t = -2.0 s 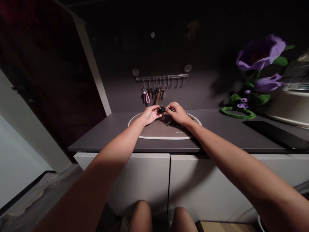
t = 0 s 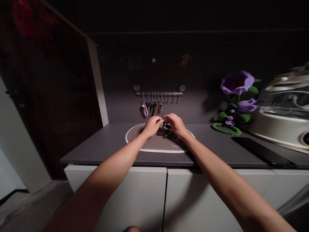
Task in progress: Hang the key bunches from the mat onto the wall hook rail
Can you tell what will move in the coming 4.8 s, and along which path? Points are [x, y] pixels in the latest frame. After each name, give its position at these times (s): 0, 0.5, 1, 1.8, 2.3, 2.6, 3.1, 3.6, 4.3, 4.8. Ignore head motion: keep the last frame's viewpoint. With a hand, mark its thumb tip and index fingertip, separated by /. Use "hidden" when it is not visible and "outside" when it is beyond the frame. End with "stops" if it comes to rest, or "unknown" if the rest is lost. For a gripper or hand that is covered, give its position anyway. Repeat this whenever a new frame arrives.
key bunch with dark brown strap: [166, 124] [162, 123] [164, 118] [166, 108] [167, 109] [166, 109] stops
left hand: [163, 120]/[163, 122] [162, 116]/[161, 118] [161, 117]/[161, 119] [158, 121]/[161, 123] [159, 121]/[161, 124] [161, 123]/[162, 126] [163, 126]/[164, 127] [169, 135]/[169, 135] [164, 134]/[164, 132] [163, 126]/[161, 125]
right hand: [166, 119]/[163, 118] [164, 118]/[164, 118] [168, 111]/[168, 111] [168, 100]/[169, 100] [168, 103]/[168, 104] [167, 104]/[168, 104] [170, 107]/[170, 106] [175, 118]/[176, 117] [175, 130]/[173, 129] [172, 131]/[171, 129]

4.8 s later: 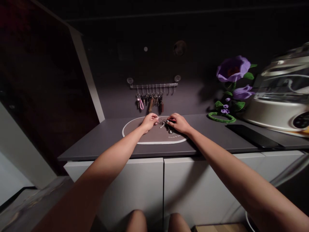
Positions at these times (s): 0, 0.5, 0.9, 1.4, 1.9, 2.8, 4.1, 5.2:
key bunch with round black fob: [163, 123] [162, 121] [160, 122] [159, 119] [158, 120] [165, 117] [166, 98] [165, 101]
left hand: [159, 118]/[157, 118] [158, 115]/[155, 115] [152, 110]/[150, 111] [150, 108]/[149, 109] [155, 109]/[153, 109] [159, 114]/[156, 113] [159, 117]/[158, 120] [160, 119]/[161, 120]
right hand: [168, 122]/[168, 121] [167, 121]/[167, 121] [168, 120]/[167, 121] [162, 117]/[161, 117] [160, 117]/[159, 117] [167, 109]/[166, 111] [168, 88]/[166, 92] [168, 98]/[169, 97]

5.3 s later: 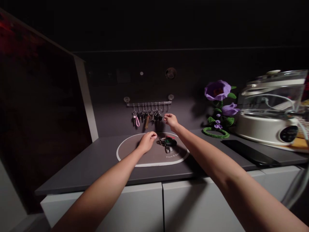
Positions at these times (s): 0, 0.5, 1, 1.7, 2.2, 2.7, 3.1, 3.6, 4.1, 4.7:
key bunch with green and black car fob: [168, 142] [168, 142] [164, 143] [160, 142] [157, 143] [158, 144] [158, 144] [158, 143] [160, 141] [164, 125]
left hand: [156, 137]/[158, 137] [159, 140]/[163, 138] [157, 138]/[159, 139] [155, 133]/[153, 132] [154, 130]/[153, 128] [157, 131]/[158, 128] [158, 132]/[159, 128] [157, 134]/[159, 129] [156, 133]/[158, 128] [159, 134]/[158, 132]
right hand: [164, 117]/[164, 116] [167, 132]/[166, 132] [165, 137]/[163, 137] [162, 135]/[160, 136] [160, 132]/[160, 131] [158, 133]/[158, 134] [159, 133]/[158, 134] [159, 133]/[159, 134] [162, 130]/[161, 131] [167, 115]/[168, 118]

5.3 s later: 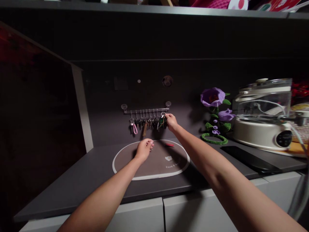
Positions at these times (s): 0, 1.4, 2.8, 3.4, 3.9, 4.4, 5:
key with red tag: [169, 145] [169, 145] [165, 142] [169, 135] [170, 121] stops

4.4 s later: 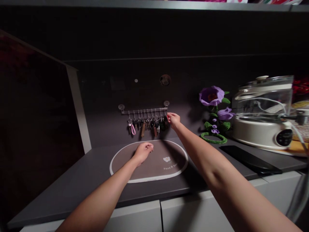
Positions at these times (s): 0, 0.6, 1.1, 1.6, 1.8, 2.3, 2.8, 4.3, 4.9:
key bunch with pink loop strap: [132, 128] [132, 128] [132, 128] [132, 128] [131, 127] [134, 127] [139, 124] hidden hidden
key bunch with dark brown strap: [155, 130] [155, 130] [155, 130] [155, 130] [155, 130] [155, 130] [151, 127] [147, 148] [147, 149]
key bunch with round black fob: [158, 126] [158, 126] [158, 126] [158, 126] [158, 126] [158, 126] [153, 124] [151, 140] [154, 152]
key bunch with green and black car fob: [163, 126] [163, 126] [163, 126] [163, 126] [163, 126] [163, 126] [156, 124] [153, 138] [158, 149]
key with red tag: [169, 121] [168, 122] [166, 122] [166, 122] [166, 123] [165, 121] [160, 122] hidden [161, 142]
key bunch with tan leather strap: [143, 130] [143, 130] [143, 130] [143, 130] [143, 130] [143, 130] [144, 129] [140, 149] [135, 159]
small bunch of dark keys: [138, 124] [138, 124] [138, 124] [138, 124] [138, 124] [138, 124] [142, 121] hidden [132, 153]
small bunch of silver keys: [148, 125] [148, 125] [148, 125] [148, 125] [148, 125] [148, 125] [147, 123] [145, 140] [142, 148]
left hand: [154, 147]/[153, 148] [153, 146]/[153, 145] [150, 145]/[138, 126] [147, 145]/[134, 126] [139, 131]/[126, 127] [136, 119]/[134, 122] [133, 117]/[142, 117] unknown
right hand: [166, 113]/[168, 114] [168, 119]/[168, 118] [159, 141]/[166, 123] [161, 144]/[169, 125] [162, 129]/[167, 120] [165, 115]/[163, 118] [162, 116]/[159, 116] [155, 129]/[154, 130] [162, 143]/[160, 136]

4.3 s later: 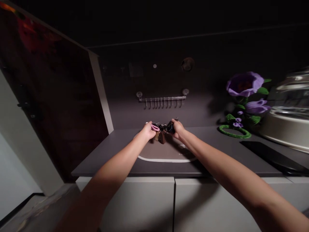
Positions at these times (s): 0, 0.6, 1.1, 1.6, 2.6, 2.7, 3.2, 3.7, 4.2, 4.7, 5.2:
key bunch with pink loop strap: hidden hidden hidden hidden [141, 138] [141, 139] [140, 139] [147, 139] [148, 138] [147, 137] [145, 124]
key bunch with round black fob: [167, 128] [169, 140] hidden hidden hidden hidden hidden hidden hidden hidden hidden
key bunch with green and black car fob: [170, 128] [176, 138] stops
key with red tag: hidden [177, 131] hidden hidden [184, 135] [184, 135] [184, 135] [184, 135] [184, 135] [184, 135] hidden
key bunch with tan leather strap: [157, 136] [153, 144] stops
small bunch of silver keys: [162, 128] [159, 135] hidden hidden hidden hidden hidden hidden hidden hidden hidden
right hand: [172, 118]/[171, 119] [178, 133]/[176, 126] [166, 124]/[170, 141] [174, 126]/[176, 144] [152, 131]/[149, 130] [152, 131]/[149, 131] [150, 133]/[148, 132] [149, 132]/[148, 131] [148, 128]/[147, 129] [146, 128]/[148, 130] [147, 114]/[149, 117]

